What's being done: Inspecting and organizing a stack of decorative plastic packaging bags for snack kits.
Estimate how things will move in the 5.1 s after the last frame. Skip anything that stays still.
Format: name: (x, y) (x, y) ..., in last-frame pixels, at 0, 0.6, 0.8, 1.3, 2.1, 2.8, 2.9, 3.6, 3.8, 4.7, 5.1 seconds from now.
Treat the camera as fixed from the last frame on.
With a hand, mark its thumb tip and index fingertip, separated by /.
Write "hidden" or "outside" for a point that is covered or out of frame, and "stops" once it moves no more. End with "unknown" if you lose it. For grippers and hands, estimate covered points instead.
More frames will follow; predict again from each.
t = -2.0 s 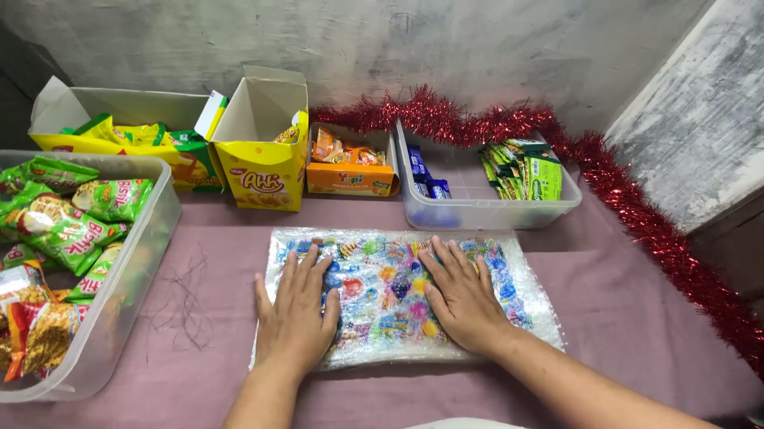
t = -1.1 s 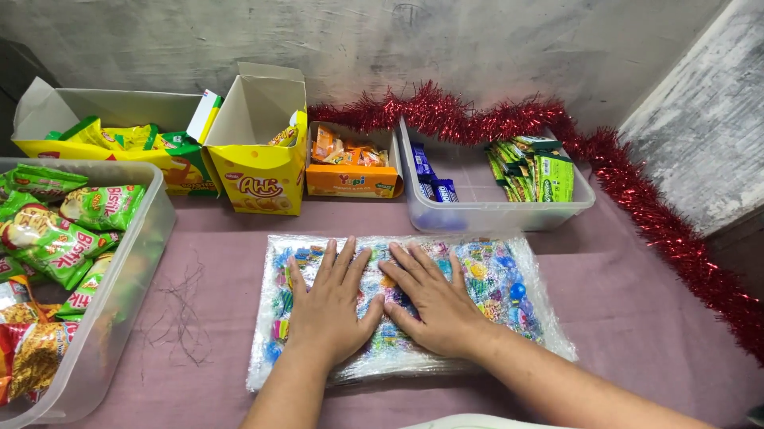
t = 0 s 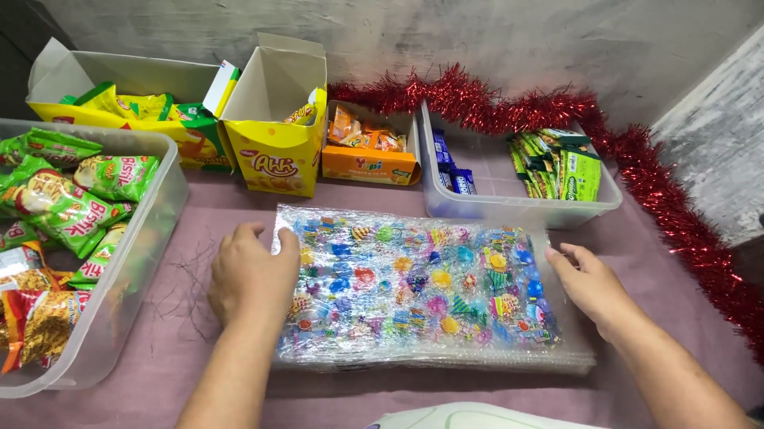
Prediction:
clear plastic bag with colorful party print: (418, 282) (419, 282) (419, 279) (422, 277) (422, 262) (427, 214) (426, 169) (447, 134) (444, 139) (426, 164) (428, 160)
left hand: (282, 228)/(261, 229) (294, 239)/(282, 260) (294, 236)/(280, 247) (297, 239)/(277, 235) (296, 217)/(292, 220) (313, 133)/(304, 126) (297, 117)/(255, 94) (390, 237)/(398, 240) (388, 227)/(383, 229) (369, 200)/(354, 236) (379, 196)/(372, 231)
right hand: (550, 250)/(560, 246) (550, 255)/(551, 250) (550, 255)/(550, 248) (551, 254)/(552, 246) (567, 244)/(572, 221) (546, 206)/(538, 191) (556, 193)/(545, 183) (518, 196)/(521, 195) (506, 216)/(507, 204) (453, 292)/(474, 204) (475, 272)/(475, 202)

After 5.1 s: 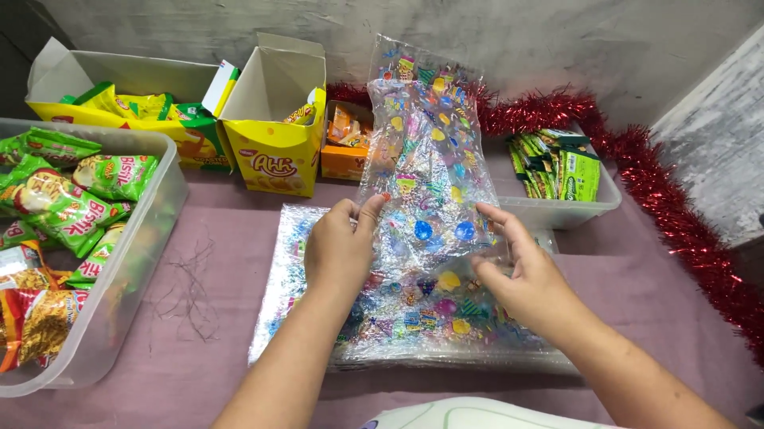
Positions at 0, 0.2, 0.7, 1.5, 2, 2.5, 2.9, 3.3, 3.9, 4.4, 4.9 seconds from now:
clear plastic bag with colorful party print: (427, 161) (426, 163) (435, 155) (430, 160) (415, 163) (415, 170) (415, 173) (418, 175) (425, 177) (466, 116) (447, 122)
left hand: (379, 196)/(371, 232) (368, 193)/(369, 230) (443, 265)/(377, 183) (348, 200)/(354, 206) (349, 190)/(359, 202) (347, 186)/(353, 209) (352, 205)/(355, 216) (347, 208)/(350, 221) (366, 228)/(352, 204) (477, 234)/(484, 176) (473, 225)/(471, 134)
right hand: (474, 273)/(474, 203) (485, 242)/(488, 197) (486, 238)/(499, 200) (481, 238)/(491, 224) (488, 237)/(490, 219) (504, 224)/(504, 238) (490, 224)/(493, 219) (490, 227)/(508, 204) (491, 230)/(480, 228) (483, 204)/(473, 155) (489, 211)/(469, 142)

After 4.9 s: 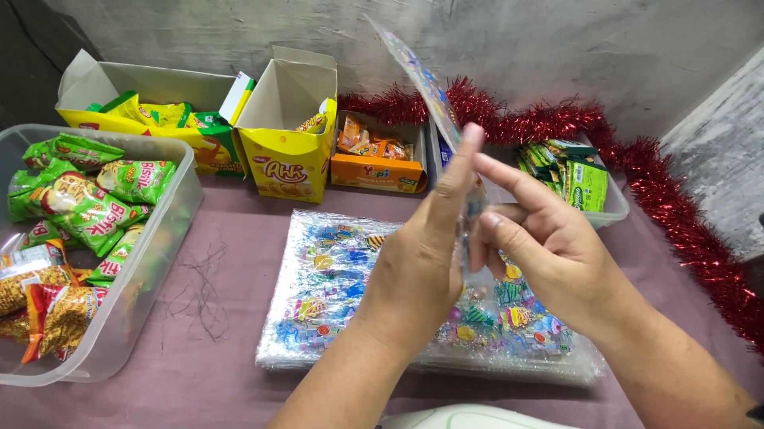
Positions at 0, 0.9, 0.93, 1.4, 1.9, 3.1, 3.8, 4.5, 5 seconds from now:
clear plastic bag with colorful party print: (448, 131) (419, 161) (418, 161) (411, 155) (422, 162) (465, 168) (465, 181) (462, 173) (461, 181)
left hand: (473, 231)/(470, 143) (361, 247)/(309, 174) (364, 241)/(311, 175) (350, 242)/(323, 208) (355, 240)/(361, 235) (402, 235)/(400, 245) (392, 227)/(396, 247) (387, 221)/(353, 217) (377, 239)/(354, 204)
right hand: (487, 218)/(469, 150) (493, 226)/(504, 212) (491, 228)/(502, 215) (481, 238)/(484, 215) (498, 212)/(496, 209) (530, 231)/(568, 183) (525, 232)/(518, 244) (519, 224)/(513, 229) (516, 222)/(505, 231)

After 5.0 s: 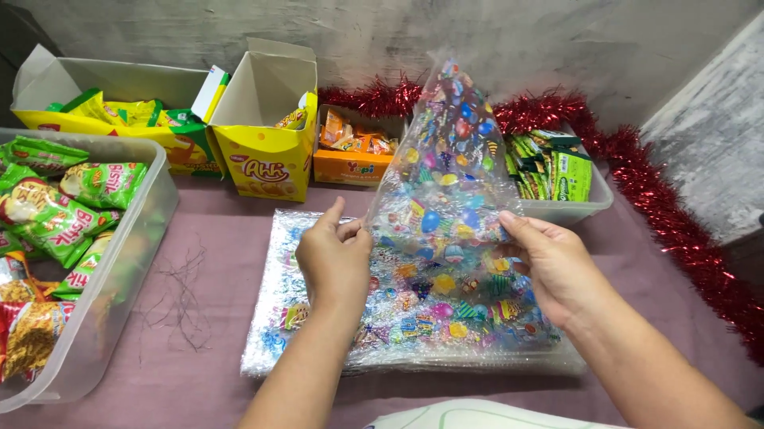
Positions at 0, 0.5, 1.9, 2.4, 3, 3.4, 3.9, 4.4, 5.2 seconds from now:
clear plastic bag with colorful party print: (448, 176) (444, 177) (432, 175) (427, 176) (429, 171) (425, 170) (430, 189) (454, 190) (450, 187)
left hand: (365, 238)/(339, 203) (359, 236)/(356, 229) (369, 230)/(347, 208) (355, 226)/(354, 230) (369, 227)/(367, 230) (360, 222)/(357, 231) (353, 232)/(357, 243) (380, 243)/(378, 245) (384, 234)/(378, 244)
right hand: (504, 215)/(494, 225) (496, 229)/(486, 240) (478, 250)/(477, 241) (481, 248)/(482, 238) (496, 234)/(492, 229) (500, 227)/(493, 224) (494, 269)/(483, 271) (524, 252)/(513, 260) (512, 247)/(506, 255)

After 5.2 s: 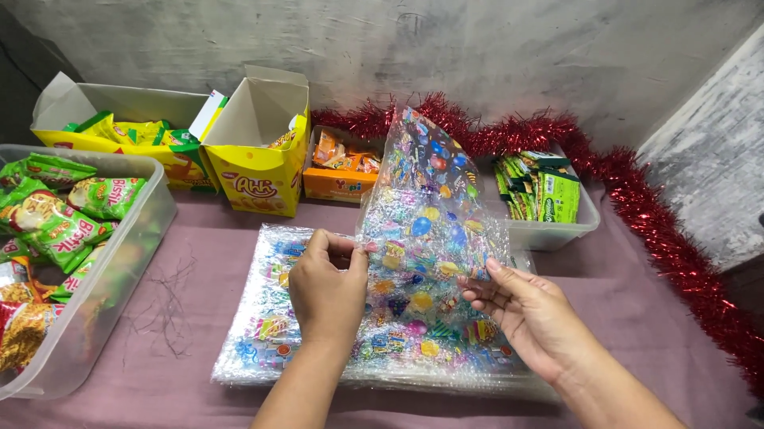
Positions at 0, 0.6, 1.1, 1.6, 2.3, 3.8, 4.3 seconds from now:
clear plastic bag with colorful party print: (427, 205) (431, 202) (430, 203) (428, 200) (424, 198) (427, 199) (406, 198)
left hand: (361, 249)/(355, 258) (364, 245)/(357, 254) (365, 243)/(359, 254) (361, 252)/(366, 253) (365, 255)/(356, 238) (354, 247)/(348, 228) (330, 245)/(328, 230)
right hand: (489, 266)/(484, 274) (490, 261)/(486, 272) (491, 258)/(486, 271) (492, 266)/(489, 264) (499, 253)/(489, 258) (481, 248)/(471, 258) (486, 247)/(470, 246)

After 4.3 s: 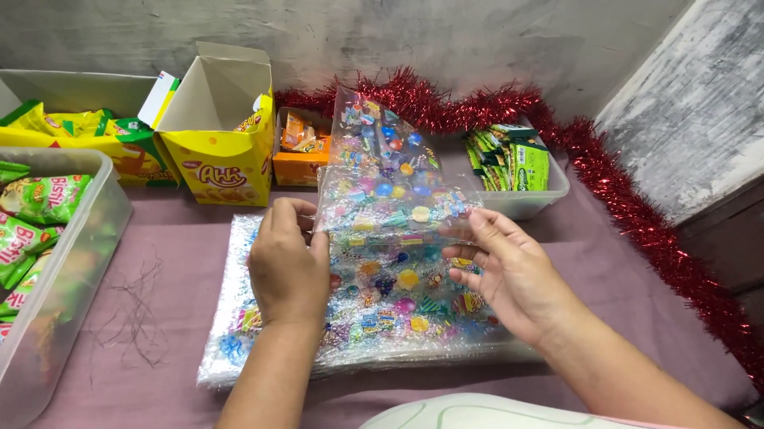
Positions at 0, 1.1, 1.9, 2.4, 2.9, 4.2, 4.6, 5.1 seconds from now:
left hand: (312, 231)/(309, 216) (314, 231)/(306, 221) (324, 234)/(329, 232) (317, 241)/(319, 242) (319, 234)/(313, 244) stops
right hand: (472, 219)/(456, 220) (456, 237)/(449, 232) (459, 240)/(449, 242) (453, 242)/(444, 241) (453, 239)/(444, 238) (451, 239)/(441, 241) stops

